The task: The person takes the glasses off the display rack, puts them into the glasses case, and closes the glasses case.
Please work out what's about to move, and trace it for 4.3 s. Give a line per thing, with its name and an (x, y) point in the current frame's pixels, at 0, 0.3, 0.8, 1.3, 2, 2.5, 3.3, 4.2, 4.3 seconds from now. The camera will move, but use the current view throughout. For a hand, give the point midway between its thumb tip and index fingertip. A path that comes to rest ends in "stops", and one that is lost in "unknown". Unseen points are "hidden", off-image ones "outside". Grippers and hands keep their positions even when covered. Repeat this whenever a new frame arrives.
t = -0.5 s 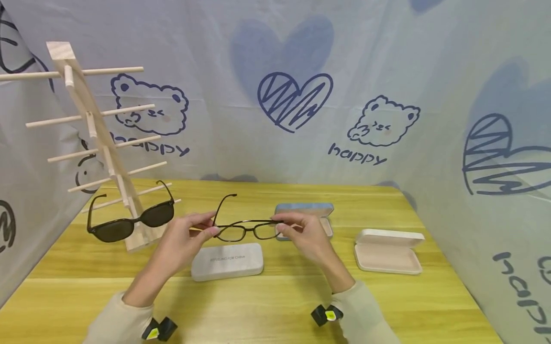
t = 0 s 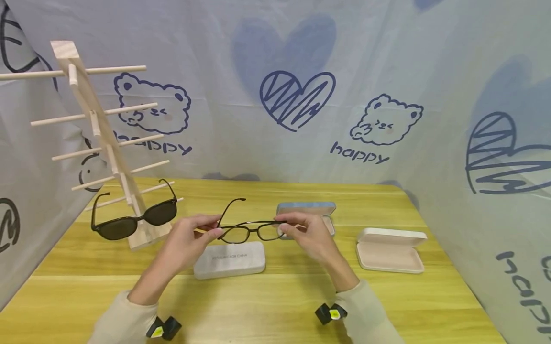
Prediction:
black-framed clear eyeglasses: (253, 230) (254, 231) (257, 231) (261, 232) (271, 231) (287, 228) (305, 221) stops
left hand: (223, 220) (225, 222) (230, 225) (235, 227) (245, 226) (262, 222) (281, 215) stops
right hand: (276, 220) (276, 221) (280, 221) (284, 221) (294, 221) (308, 218) (325, 212) (322, 220) (322, 220)

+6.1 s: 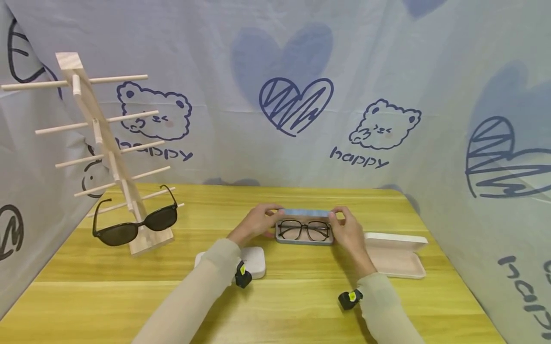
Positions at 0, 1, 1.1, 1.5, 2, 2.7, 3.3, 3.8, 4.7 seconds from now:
left hand: (282, 208) (284, 215) (284, 215) (284, 218) (282, 224) (282, 224) (265, 212) (229, 209) (188, 216)
right hand: (327, 210) (326, 217) (326, 217) (326, 220) (323, 227) (322, 228) (307, 208) (271, 203) (228, 206)

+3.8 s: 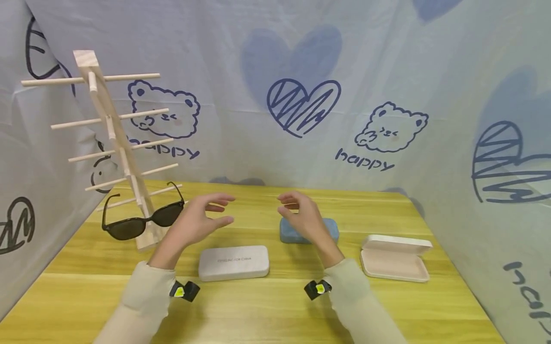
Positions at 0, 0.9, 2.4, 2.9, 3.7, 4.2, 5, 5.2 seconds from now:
black sunglasses: (148, 222) (148, 222) (148, 222) (146, 223) (155, 227) (175, 234) (216, 237) (228, 237)
left hand: (235, 207) (195, 213) (115, 213) (114, 218) (119, 223) (139, 228) (188, 225) (200, 223)
right hand: (277, 202) (234, 205) (187, 203) (184, 205) (196, 206) (212, 207) (246, 211) (257, 213)

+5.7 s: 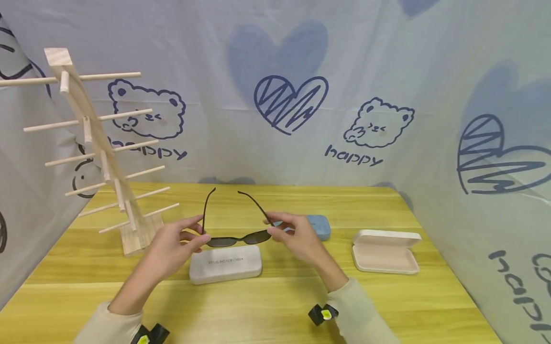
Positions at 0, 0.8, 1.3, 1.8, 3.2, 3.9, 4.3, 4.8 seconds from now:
black sunglasses: (239, 240) (250, 239) (254, 242) (258, 244) (320, 246) (358, 256) (380, 258) (387, 254)
left hand: (209, 223) (223, 224) (230, 231) (234, 234) (291, 237) (326, 248) (347, 246) (353, 244)
right hand: (265, 219) (272, 226) (276, 226) (283, 228) (340, 231) (376, 239) (397, 244) (406, 244)

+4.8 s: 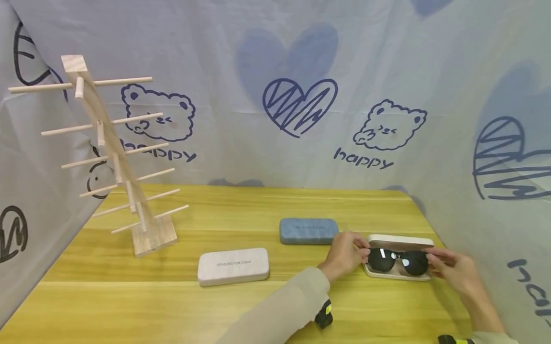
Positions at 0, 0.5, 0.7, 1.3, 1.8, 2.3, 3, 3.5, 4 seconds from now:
left hand: (362, 248) (361, 246) (362, 245) (358, 244) (367, 229) (369, 233) (369, 239) (369, 244) (367, 252)
right hand: (417, 249) (415, 252) (414, 252) (418, 253) (424, 241) (422, 237) (421, 244) (416, 252) (414, 257)

